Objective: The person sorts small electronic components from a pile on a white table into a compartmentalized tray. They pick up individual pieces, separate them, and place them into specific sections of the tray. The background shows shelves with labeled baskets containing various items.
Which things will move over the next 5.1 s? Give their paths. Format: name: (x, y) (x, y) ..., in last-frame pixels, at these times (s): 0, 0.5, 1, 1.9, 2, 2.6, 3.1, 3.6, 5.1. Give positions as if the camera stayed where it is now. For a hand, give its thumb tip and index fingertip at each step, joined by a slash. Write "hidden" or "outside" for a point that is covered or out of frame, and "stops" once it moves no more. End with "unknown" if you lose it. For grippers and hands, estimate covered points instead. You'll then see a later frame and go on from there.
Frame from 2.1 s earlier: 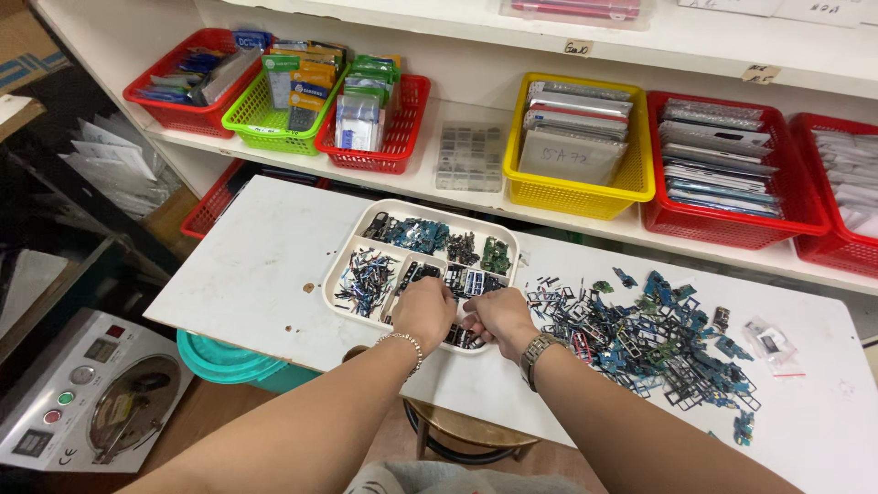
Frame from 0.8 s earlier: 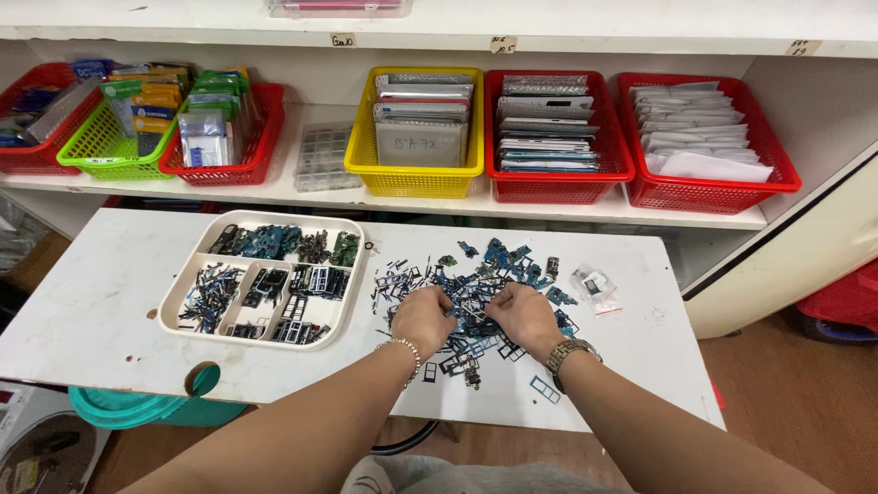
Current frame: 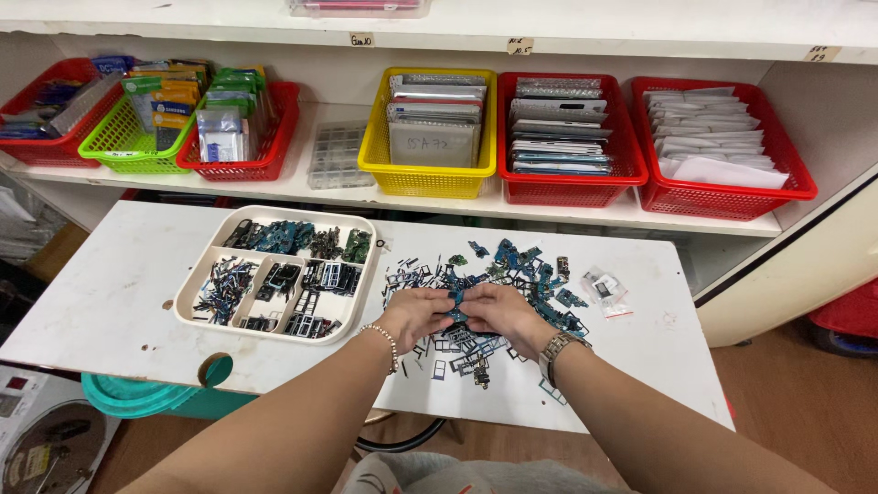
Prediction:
bunch of blue circuit boards: (457, 303) (457, 289) (408, 279) (292, 237) (290, 239) (284, 234) hidden hidden hidden
left hand: (450, 304)/(449, 298) (443, 292)/(444, 290) (405, 285)/(401, 278) (285, 239)/(282, 235) (282, 237)/(280, 234) (280, 233)/(275, 226) (321, 236)/(321, 231) (413, 281)/(413, 277) (393, 317)/(394, 306)
right hand: (464, 307)/(462, 302) (472, 294)/(469, 292) (413, 275)/(410, 277) (295, 236)/(304, 226) (293, 237)/(301, 226) (286, 238)/(290, 229) (329, 243)/(328, 239) (459, 281)/(459, 277) (421, 328)/(417, 296)

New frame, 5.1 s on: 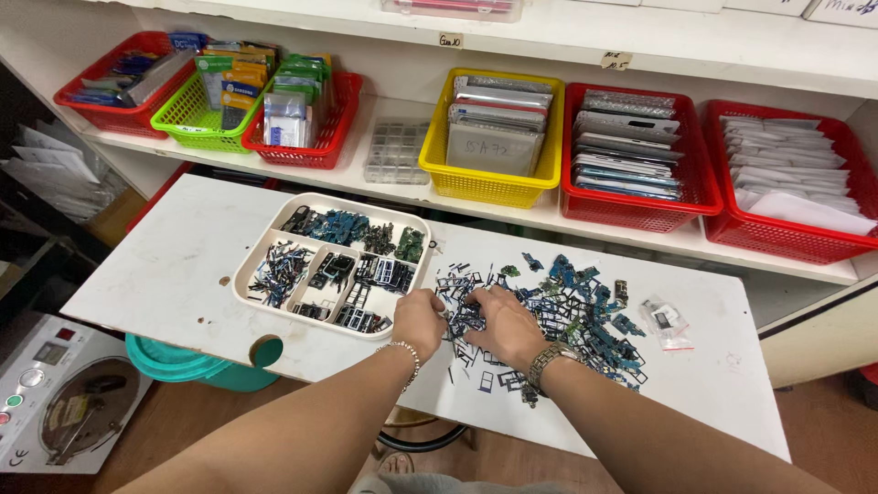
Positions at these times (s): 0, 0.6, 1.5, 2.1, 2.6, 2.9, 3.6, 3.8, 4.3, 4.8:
bunch of thin dark button strips: hidden hidden hidden hidden hidden hidden (472, 307) (456, 303) (341, 271) (295, 266)
left hand: (438, 322)/(439, 312) (442, 328)/(437, 320) (449, 343)/(444, 321) (443, 339)/(441, 339) (459, 329)/(442, 325) (460, 329)/(444, 323) (465, 302)/(471, 305) (446, 296)/(451, 297) (334, 268)/(343, 267) (290, 268)/(289, 270)
right hand: (471, 339)/(469, 305) (464, 329)/(470, 313) (468, 352)/(475, 321) (474, 336)/(479, 332) (479, 333)/(485, 333) (476, 338)/(485, 334) (478, 299)/(474, 307) (460, 291)/(456, 298) (344, 263)/(342, 266) (300, 264)/(296, 265)

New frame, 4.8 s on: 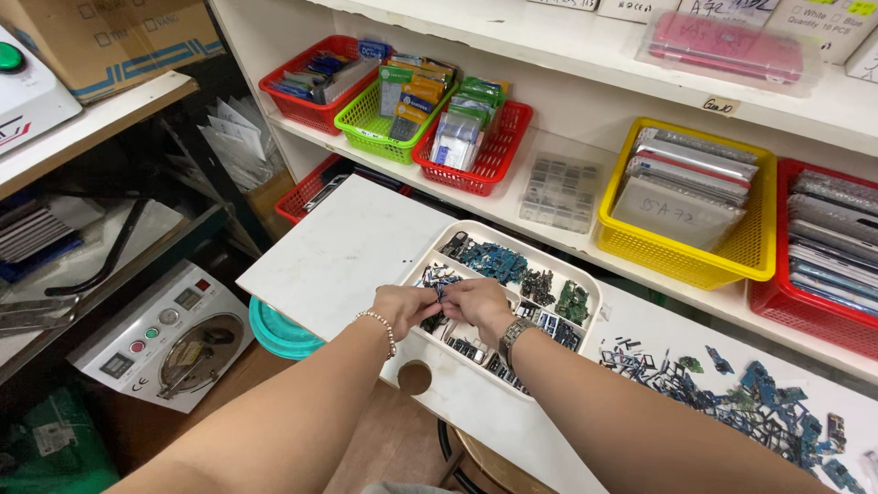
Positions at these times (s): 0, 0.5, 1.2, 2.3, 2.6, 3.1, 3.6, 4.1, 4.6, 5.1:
dark SIM tray: hidden hidden hidden hidden hidden (644, 393) (633, 394) (573, 366) (523, 350) (500, 355)
left hand: (435, 294)/(433, 295) (459, 284)/(452, 296) (590, 373)/(588, 381) (590, 387)/(597, 384) (617, 385)/(611, 382) (637, 381)/(635, 379) (631, 389)/(631, 387) (569, 360)/(568, 362) (519, 344)/(517, 347) (490, 347)/(499, 358)
right hand: (448, 293)/(442, 291) (480, 283)/(474, 279) (632, 385)/(628, 357) (662, 401)/(661, 398) (659, 396)/(655, 393) (660, 384)/(655, 385) (643, 390)/(639, 392) (579, 364)/(576, 371) (532, 346)/(531, 338) (513, 338)/(514, 333)

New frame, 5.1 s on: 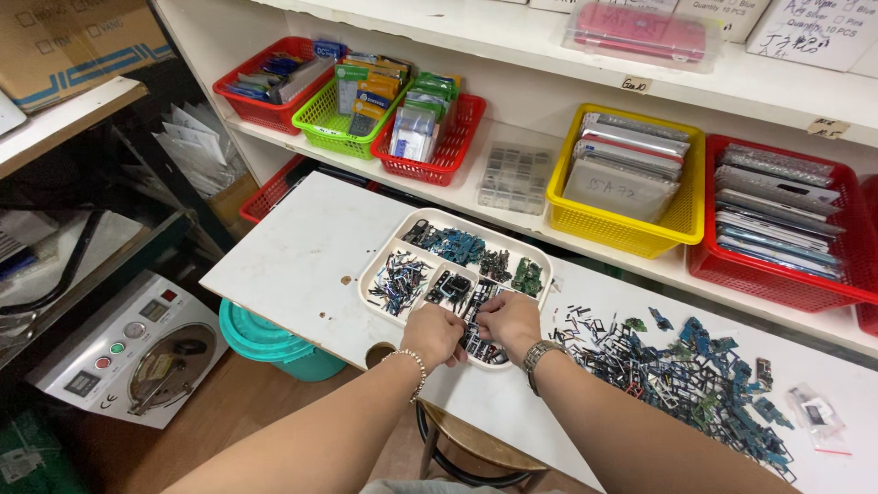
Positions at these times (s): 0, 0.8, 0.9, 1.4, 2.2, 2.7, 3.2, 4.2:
red SIM tray: (627, 400) (627, 400) (627, 400) (627, 400) (617, 371) (646, 364) (605, 349) (479, 339)
left hand: (458, 326)/(467, 335) (467, 330)/(472, 326) (478, 321)/(477, 311) (590, 352)/(591, 354) (613, 381)/(602, 380) (628, 365)/(629, 366) (595, 358)/(596, 353) (462, 326)/(470, 324)
right hand: (481, 317)/(482, 313) (483, 318)/(478, 314) (488, 314)/(487, 315) (630, 361)/(627, 361) (662, 405)/(669, 397) (649, 374)/(650, 375) (608, 361)/(605, 366) (483, 320)/(484, 329)

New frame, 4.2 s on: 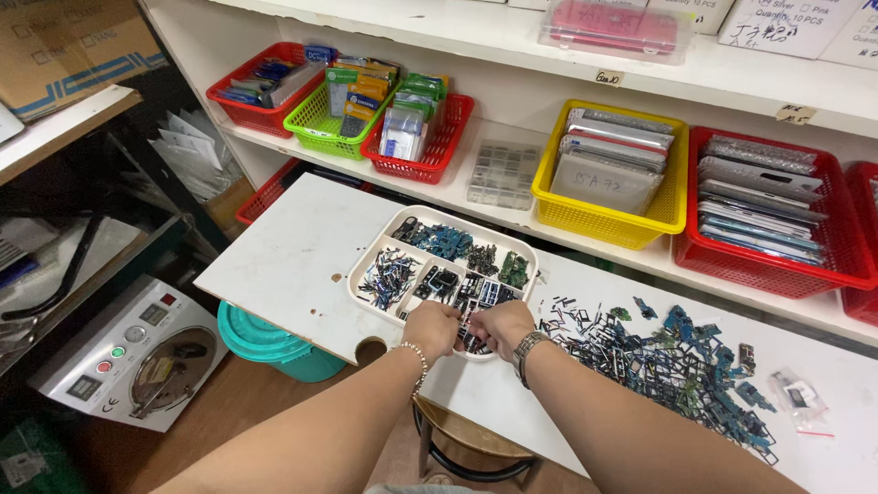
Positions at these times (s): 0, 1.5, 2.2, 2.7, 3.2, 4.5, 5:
silver SIM tray: hidden hidden hidden hidden hidden (605, 345) (547, 333)
left hand: (452, 321)/(460, 319) (565, 328)/(567, 328) (590, 345)/(588, 349) (599, 363)/(590, 349) (594, 352)/(594, 349) (588, 339)/(582, 323) (543, 324)/(541, 318)
right hand: (473, 315)/(474, 324) (609, 338)/(606, 347) (618, 366)/(634, 367) (638, 389)/(648, 386) (618, 375)/(626, 372) (627, 365)/(619, 358) (554, 338)/(555, 336)

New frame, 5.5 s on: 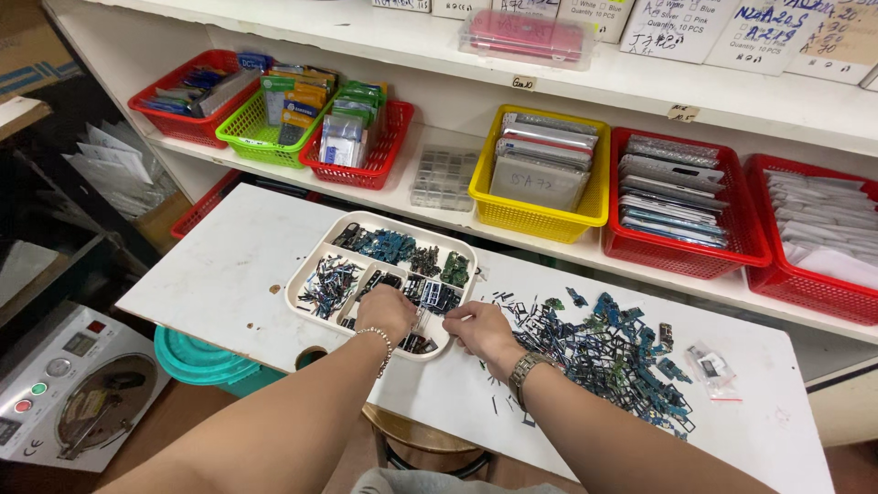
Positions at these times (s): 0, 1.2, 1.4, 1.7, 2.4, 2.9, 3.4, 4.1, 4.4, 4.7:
small thin SIM tray: hidden hidden hidden hidden hidden hidden (529, 312) (524, 324) (470, 307) (417, 279)
left hand: (416, 318)/(410, 314) (488, 312)/(486, 311) (507, 349)/(505, 328) (502, 358)/(501, 336) (480, 351)/(481, 345) (494, 337)/(489, 342) (520, 311)/(520, 309) (512, 324)/(513, 316) (466, 311)/(463, 305) (399, 300)/(395, 304)
right hand: (446, 326)/(447, 322) (523, 313)/(521, 319) (547, 347)/(537, 339) (546, 369)/(539, 347) (512, 364)/(508, 336) (525, 328)/(531, 328) (534, 317)/(535, 321) (540, 329)/(542, 327) (475, 300)/(475, 305) (425, 286)/(423, 284)

